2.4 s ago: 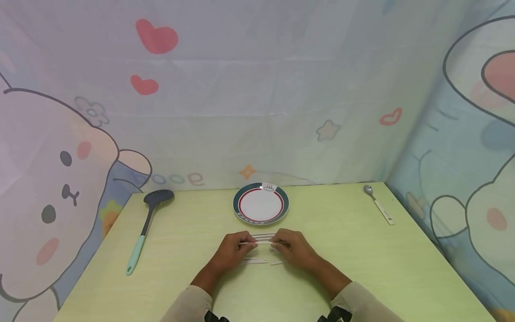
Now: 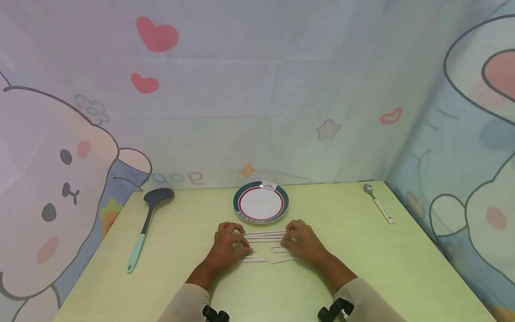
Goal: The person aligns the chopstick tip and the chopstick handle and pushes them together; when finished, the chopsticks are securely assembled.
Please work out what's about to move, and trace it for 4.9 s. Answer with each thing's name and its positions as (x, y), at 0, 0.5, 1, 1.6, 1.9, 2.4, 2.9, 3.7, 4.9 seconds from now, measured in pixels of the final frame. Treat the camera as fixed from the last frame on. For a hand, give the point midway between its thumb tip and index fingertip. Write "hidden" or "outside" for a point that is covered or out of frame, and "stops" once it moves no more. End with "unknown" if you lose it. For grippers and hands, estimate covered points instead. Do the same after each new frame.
pale pink chopstick tip: (248, 253) (248, 252) (246, 249) (246, 244) (247, 242) (247, 240) (249, 239) (247, 245) (251, 246)
left hand: (248, 244) (248, 244) (248, 243) (247, 240) (247, 238) (248, 234) (251, 234) (254, 239) (260, 242)
right hand: (279, 238) (278, 239) (278, 240) (281, 238) (278, 236) (273, 234) (270, 239) stops

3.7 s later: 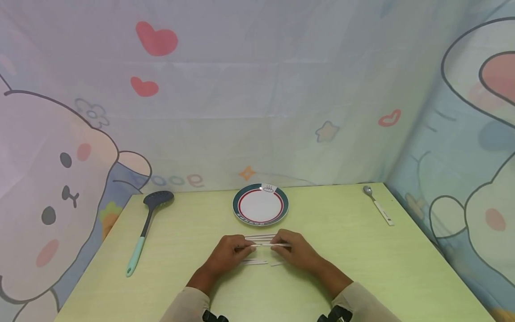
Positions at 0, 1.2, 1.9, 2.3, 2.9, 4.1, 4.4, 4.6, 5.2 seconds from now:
pale pink chopstick tip: (249, 260) (249, 260) (249, 260) (249, 260) (249, 260) (246, 258) (246, 257) (246, 257) (245, 242)
left hand: (254, 242) (260, 244) (245, 241) (242, 242) (238, 243) (241, 250) (241, 250) (241, 249) (241, 238)
right hand: (269, 242) (269, 244) (282, 238) (284, 238) (285, 239) (285, 244) (285, 246) (285, 246) (283, 239)

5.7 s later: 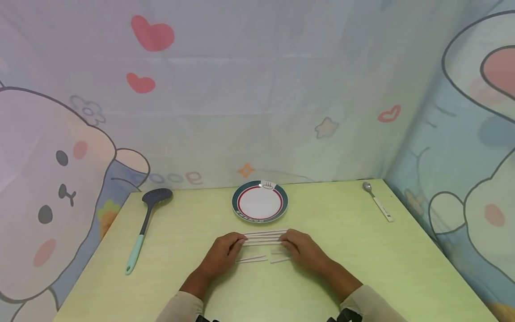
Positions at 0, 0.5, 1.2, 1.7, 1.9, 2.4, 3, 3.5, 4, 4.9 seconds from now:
pale pink chopstick tip: (246, 240) (246, 247) (247, 250) (249, 251) (251, 251) (249, 245) (248, 248) stops
left hand: (245, 236) (250, 242) (254, 246) (257, 246) (259, 245) (250, 241) (243, 243) (241, 244) (247, 251) (249, 250)

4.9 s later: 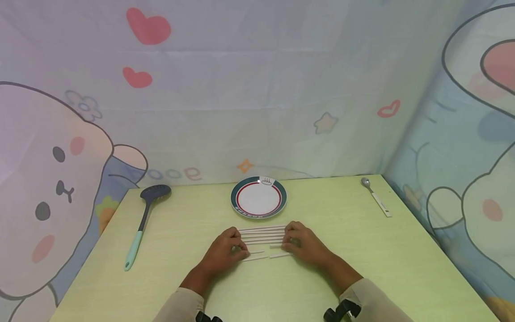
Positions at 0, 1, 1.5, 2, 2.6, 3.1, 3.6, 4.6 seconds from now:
pale pink chopstick tip: (250, 253) (248, 235) (246, 243) (248, 245) (250, 243) (249, 241) (249, 246) (251, 246)
pale pink chopstick handle: (282, 247) (279, 236) (278, 242) (277, 244) (277, 242) (277, 240) (275, 245) (274, 245)
left hand: (247, 246) (246, 232) (251, 240) (253, 240) (255, 239) (246, 237) (242, 241) (249, 253)
right hand: (280, 241) (275, 233) (271, 238) (271, 240) (269, 237) (279, 236) (278, 238) (277, 253)

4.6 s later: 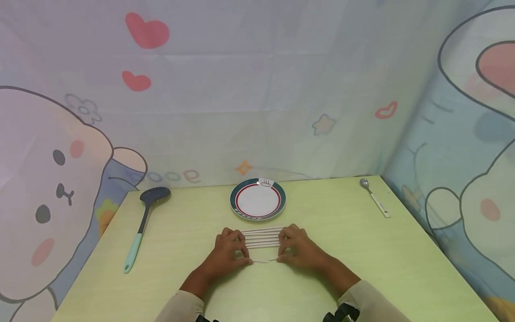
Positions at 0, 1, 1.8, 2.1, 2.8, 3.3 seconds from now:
pale pink chopstick tip: (253, 261) (250, 248) stops
pale pink chopstick handle: (281, 259) (279, 247) stops
left hand: (249, 254) (251, 241) (253, 242) (254, 243) (256, 244) (248, 245)
right hand: (276, 254) (275, 242) (273, 241) (274, 243) (272, 244) (278, 244)

